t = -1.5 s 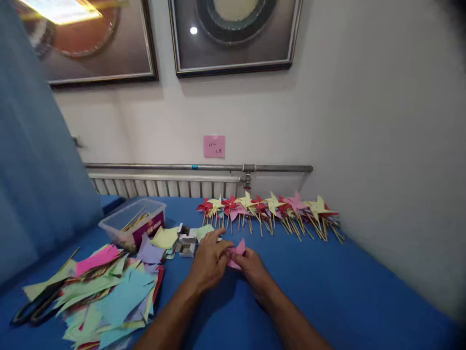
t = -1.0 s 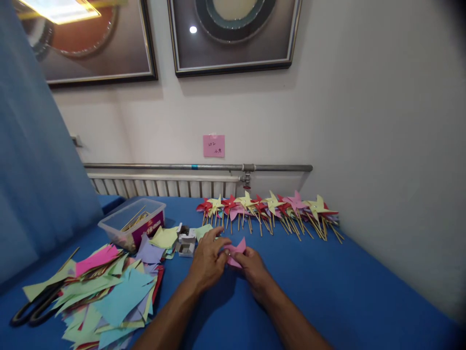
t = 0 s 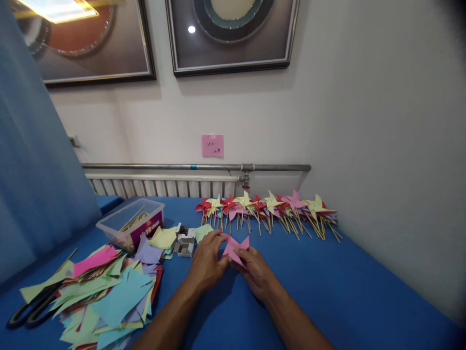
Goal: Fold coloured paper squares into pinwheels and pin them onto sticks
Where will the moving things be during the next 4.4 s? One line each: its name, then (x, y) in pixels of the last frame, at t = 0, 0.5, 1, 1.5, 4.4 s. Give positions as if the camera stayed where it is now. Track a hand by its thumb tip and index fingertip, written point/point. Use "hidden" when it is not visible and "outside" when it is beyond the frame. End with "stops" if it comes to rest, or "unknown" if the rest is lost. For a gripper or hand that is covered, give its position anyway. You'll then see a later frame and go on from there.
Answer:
left hand: (225, 257)/(229, 239) (225, 255)/(229, 239) (217, 240)/(219, 249) (211, 238)/(215, 244) (138, 216)/(137, 218)

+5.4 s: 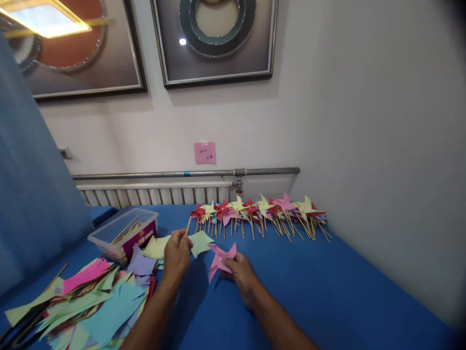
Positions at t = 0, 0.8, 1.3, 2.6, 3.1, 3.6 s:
thin wooden stick: (186, 233) (201, 251) stops
left hand: (184, 236)/(188, 233) (203, 258)/(204, 257) (201, 253)/(204, 260) stops

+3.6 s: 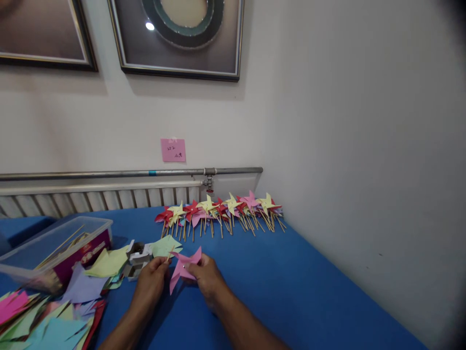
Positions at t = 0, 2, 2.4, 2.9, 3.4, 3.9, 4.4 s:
pink paper pinwheel: (184, 266) (184, 267) (184, 267) (184, 267) (184, 267) (191, 259) (189, 259)
right hand: (182, 264)/(184, 259) (182, 265)/(182, 259) (181, 265)/(182, 260) (180, 264)/(182, 260) (181, 265)/(182, 260) (188, 256)/(191, 256) (186, 257)/(189, 256)

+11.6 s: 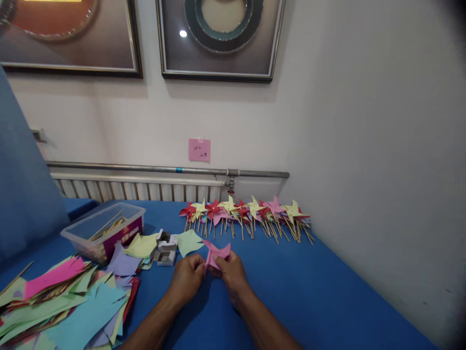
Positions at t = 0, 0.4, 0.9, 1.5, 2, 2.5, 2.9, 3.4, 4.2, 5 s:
pink paper pinwheel: (216, 255) (216, 255) (217, 255) (216, 256) (207, 245) (202, 240) (204, 240) (203, 239) (198, 234) (200, 233)
thin wooden stick: hidden hidden hidden hidden (200, 274) (200, 269) (202, 268) (202, 265) (201, 259) (202, 257)
left hand: (202, 264)/(202, 274) (204, 264)/(203, 273) (203, 265)/(204, 274) (205, 267)/(204, 274) (206, 262)/(199, 268) (200, 259)/(199, 263) (200, 253)/(199, 260) (199, 254)/(194, 262) (205, 255)/(197, 264) (207, 259)/(199, 267)

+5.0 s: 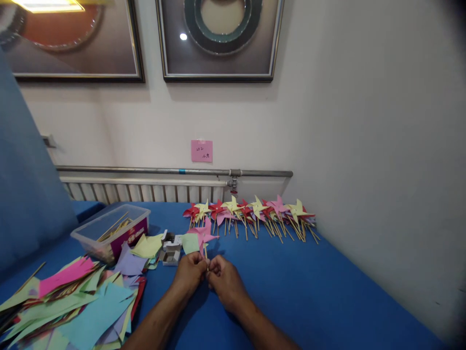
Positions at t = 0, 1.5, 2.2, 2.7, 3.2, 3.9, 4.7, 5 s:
pink paper pinwheel: (204, 233) (201, 233) (202, 232) (202, 230) (206, 231) (252, 204) stops
thin wooden stick: (207, 257) (206, 256) (206, 255) (206, 254) (210, 255) (255, 220) (252, 223) (252, 223)
left hand: (212, 259)/(204, 267) (211, 257)/(204, 266) (209, 258)/(205, 264) (210, 258)/(206, 263) (211, 259)/(206, 264) (213, 266)/(212, 272) (210, 262)/(209, 270) (204, 257)/(204, 265)
right hand: (209, 274)/(209, 271) (210, 272)/(210, 272) (211, 270)/(208, 270) (208, 266)/(207, 269) (214, 269)/(212, 269) (258, 226)/(254, 227) (230, 244)/(230, 251) (189, 298)/(196, 310)

